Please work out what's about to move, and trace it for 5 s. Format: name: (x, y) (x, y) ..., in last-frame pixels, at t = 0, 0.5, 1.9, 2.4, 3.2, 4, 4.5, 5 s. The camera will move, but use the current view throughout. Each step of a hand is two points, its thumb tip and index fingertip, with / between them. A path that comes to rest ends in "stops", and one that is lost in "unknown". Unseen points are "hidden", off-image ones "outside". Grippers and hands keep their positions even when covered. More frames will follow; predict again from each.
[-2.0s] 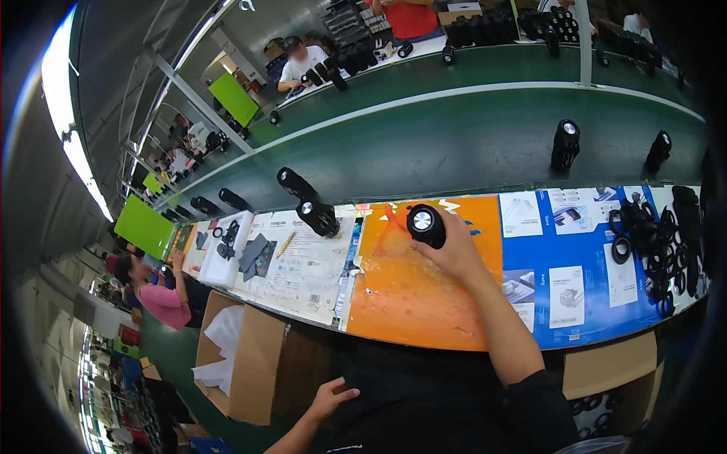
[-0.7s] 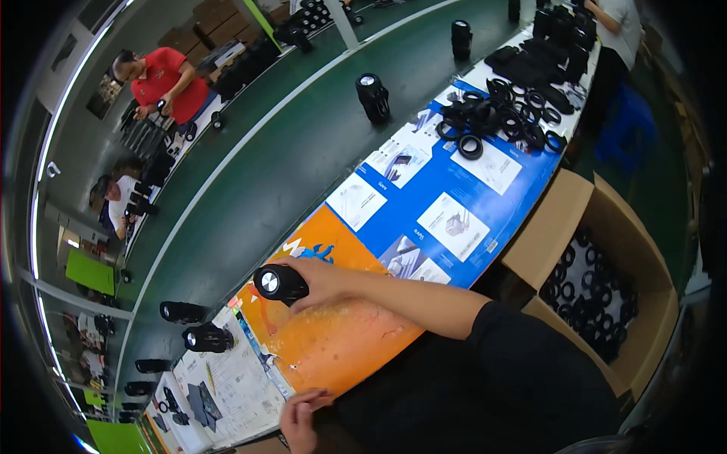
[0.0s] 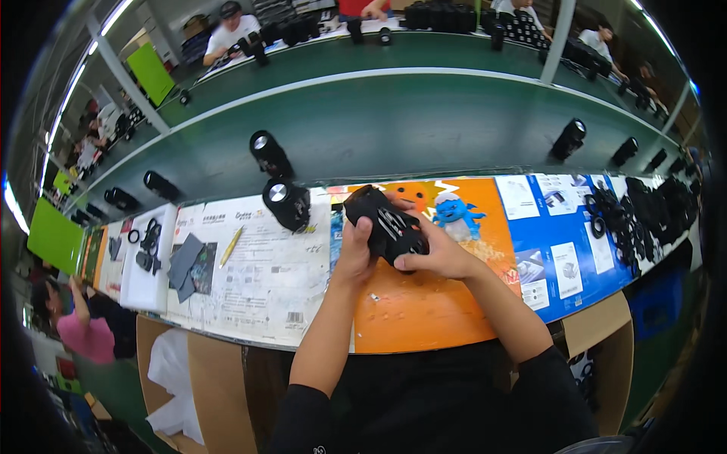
bunch of black plastic rings: (604, 211) (604, 211) (604, 211) (604, 211) (601, 213) (586, 215) (516, 213) (478, 233)
left hand: (361, 215)/(386, 193) (367, 204)/(369, 194) (384, 235)/(386, 201) (350, 203)/(374, 203) (376, 203)/(386, 206) (374, 202)/(381, 204) (377, 202)/(384, 205) (383, 202)/(386, 202)
right hand: (395, 263)/(393, 217) (389, 261)/(397, 220) (387, 271)/(401, 223) (467, 240)/(475, 216) (592, 207)/(603, 204) (584, 210)/(583, 197) (505, 224)/(508, 201) (538, 167)/(545, 161)

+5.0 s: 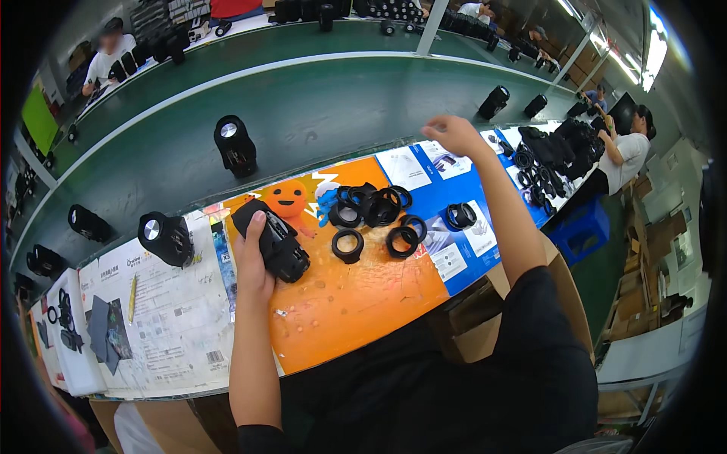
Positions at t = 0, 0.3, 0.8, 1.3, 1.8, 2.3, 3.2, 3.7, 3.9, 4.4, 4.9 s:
black cylindrical speaker: (271, 241) (266, 243) (263, 246) (263, 252) (286, 257) (287, 259) (313, 248) (334, 256) (331, 252) (345, 259) (284, 229)
black plastic ring: (457, 155) (455, 159) (442, 174) (424, 193) stops
black plastic ring: (348, 244) (348, 244) (348, 244) (342, 243) (287, 215) (285, 230) hidden hidden hidden hidden (284, 196)
left hand: (259, 211)/(264, 210) (260, 213)/(264, 211) (237, 212)/(275, 212) (268, 224)/(285, 213) (320, 251)/(302, 215) (317, 249)/(302, 216) (352, 266)/(326, 225) (365, 278)/(336, 233) (367, 276)/(337, 233) (372, 280)/(345, 240) (297, 232)/(301, 222)
right hand: (421, 136)/(428, 128) (451, 168)/(455, 158) (415, 180)/(410, 176) (355, 260)/(355, 248) (314, 218)/(310, 219) (324, 237)/(288, 224) (294, 220)/(293, 238) (289, 230)/(300, 255) (294, 222)/(294, 252) (306, 235)/(303, 253) (304, 187)/(285, 195)

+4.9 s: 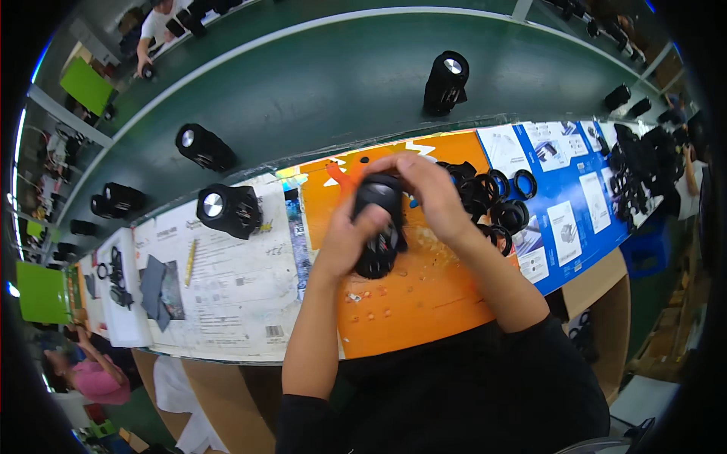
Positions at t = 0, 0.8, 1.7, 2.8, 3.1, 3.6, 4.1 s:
black cylindrical speaker: (378, 225) (402, 136) (398, 85) stops
black cylindrical speaker: (445, 83) (445, 83) (445, 83) (403, 198) (348, 178) (339, 205) (339, 207)
black plastic ring: (383, 184) (439, 109) (400, 63) stops
left hand: (387, 214)/(389, 197) (354, 158)/(320, 128) (365, 162)/(358, 148) (401, 210)/(388, 165) (320, 172)/(339, 157) (327, 186)/(318, 156) (323, 213)/(334, 158)
right hand: (400, 163)/(377, 167) (416, 157)/(424, 125) (440, 153)/(437, 133) (388, 206)/(433, 120) (366, 231)/(382, 170) (355, 253)/(366, 200) (356, 254)/(368, 196)

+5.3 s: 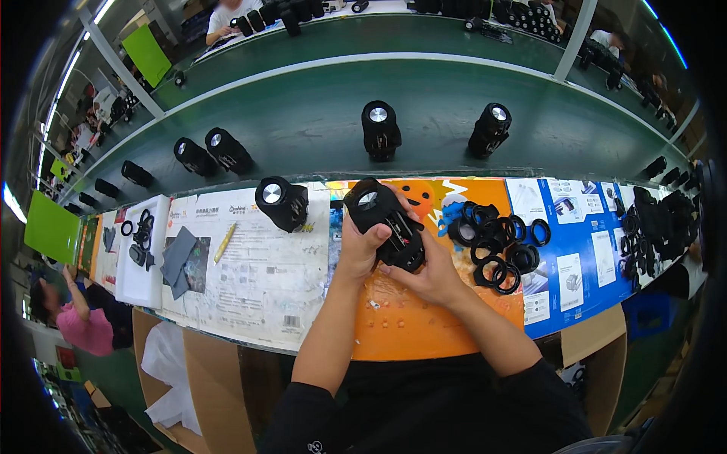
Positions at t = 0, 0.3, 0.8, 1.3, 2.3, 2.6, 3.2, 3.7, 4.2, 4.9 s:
black cylindrical speaker: (385, 225) (387, 226) (383, 225) (384, 228) (380, 233) (394, 239) (393, 238) (396, 237) (399, 234) (419, 218)
black cylindrical speaker: (381, 131) (381, 131) (381, 131) (381, 131) (381, 131) (381, 131) (381, 131) (381, 131) (381, 131) (498, 130)
black plastic ring: hidden hidden hidden (484, 220) (414, 218) (398, 207) (384, 223) (387, 223) (402, 217) (445, 196)
left hand: (390, 228)/(394, 190) (398, 227)/(396, 195) (382, 208)/(382, 193) (396, 203)/(385, 184) (404, 210)/(394, 188) (422, 226)/(405, 188) (419, 223)/(405, 187) (419, 228)/(407, 190) (425, 227)/(412, 192) (416, 236)/(399, 193)
right hand: (384, 269)/(400, 230) (383, 270)/(398, 233) (422, 234)/(424, 215) (489, 206)/(499, 208) (433, 214)/(434, 206) (429, 196)/(421, 191) (428, 217)/(398, 199) (444, 220)/(401, 211) (417, 176)/(397, 170) (470, 128)/(477, 107)

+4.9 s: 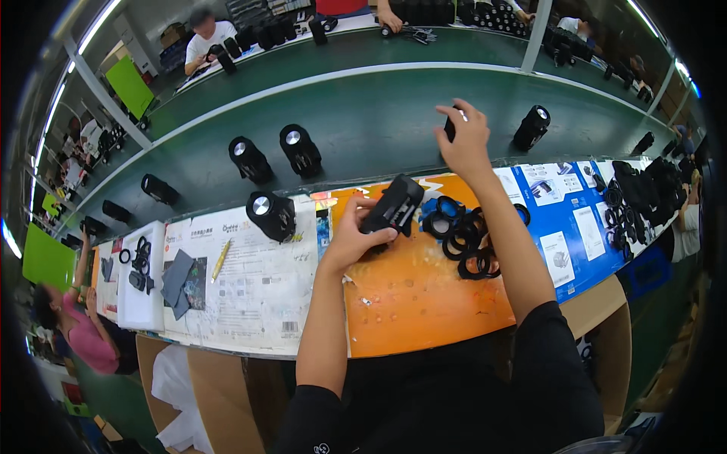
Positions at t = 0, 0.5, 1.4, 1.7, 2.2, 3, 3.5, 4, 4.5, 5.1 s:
black cylindrical speaker: (390, 212) (394, 126) (448, 127) stops
black cylindrical speaker: (457, 125) (461, 128) (375, 209) (363, 213) (351, 219) (358, 221) (363, 221) (364, 222) (359, 224) (368, 229)
black plastic ring: (408, 187) (391, 111) (452, 111) stops
black plastic ring: hidden hidden hidden hidden hidden hidden hidden (450, 211) (404, 222) (383, 183)
left hand: (396, 234)/(376, 198) (384, 138)/(378, 100) (341, 204)/(373, 195) (341, 200)/(347, 184) (332, 216)/(334, 182) (355, 224)/(355, 192) (357, 220)/(357, 193) (372, 208)/(362, 191) (358, 203)/(358, 189) (392, 218)/(378, 192)
right hand: (434, 128)/(438, 108) (451, 132)/(469, 107) (377, 237)/(400, 183) (371, 254)/(383, 208) (367, 265)/(376, 213) (370, 266)/(378, 218) (373, 264)/(378, 213) (454, 207)/(468, 200) (408, 225)/(407, 208) (399, 179)/(398, 176)

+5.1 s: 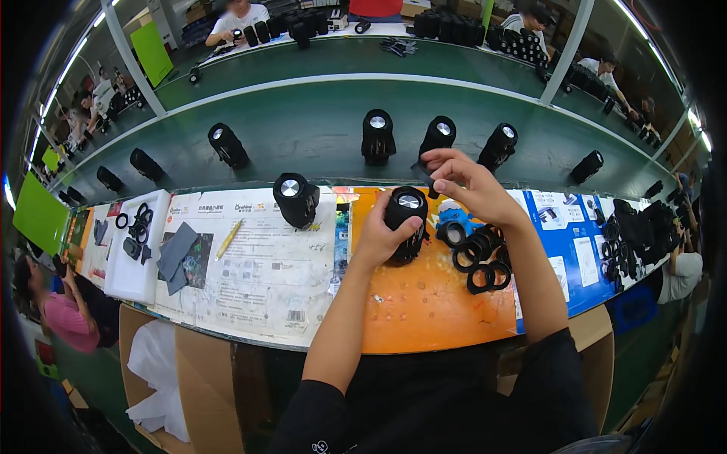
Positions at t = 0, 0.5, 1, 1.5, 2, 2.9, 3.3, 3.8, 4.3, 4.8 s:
black cylindrical speaker: (404, 225) (404, 223) (406, 222) (408, 219) (428, 232) (401, 130) (450, 127) stops
black cylindrical speaker: (436, 138) (436, 138) (436, 138) (436, 138) (436, 138) (504, 144) (473, 194) (431, 196) (419, 204) (427, 203)
black plastic ring: (435, 182) (409, 192) (406, 190) (407, 186) (403, 146) (400, 114) (456, 113) stops
left hand: (421, 219)/(407, 193) (428, 222)/(411, 189) (429, 225)/(414, 191) (431, 225)/(415, 192) (422, 240)/(416, 217) (384, 143)/(377, 110) (412, 194)/(417, 189) (375, 203)/(381, 175) (354, 210)/(368, 181) (387, 226)/(390, 188)
right hand: (435, 183)/(433, 181) (428, 208)/(417, 195) (435, 214)/(403, 199) (439, 213)/(402, 202) (373, 210)/(367, 212) (484, 149)/(503, 128) (437, 202)/(458, 171) (395, 256)/(403, 215) (387, 261)/(403, 211) (395, 266)/(407, 220)

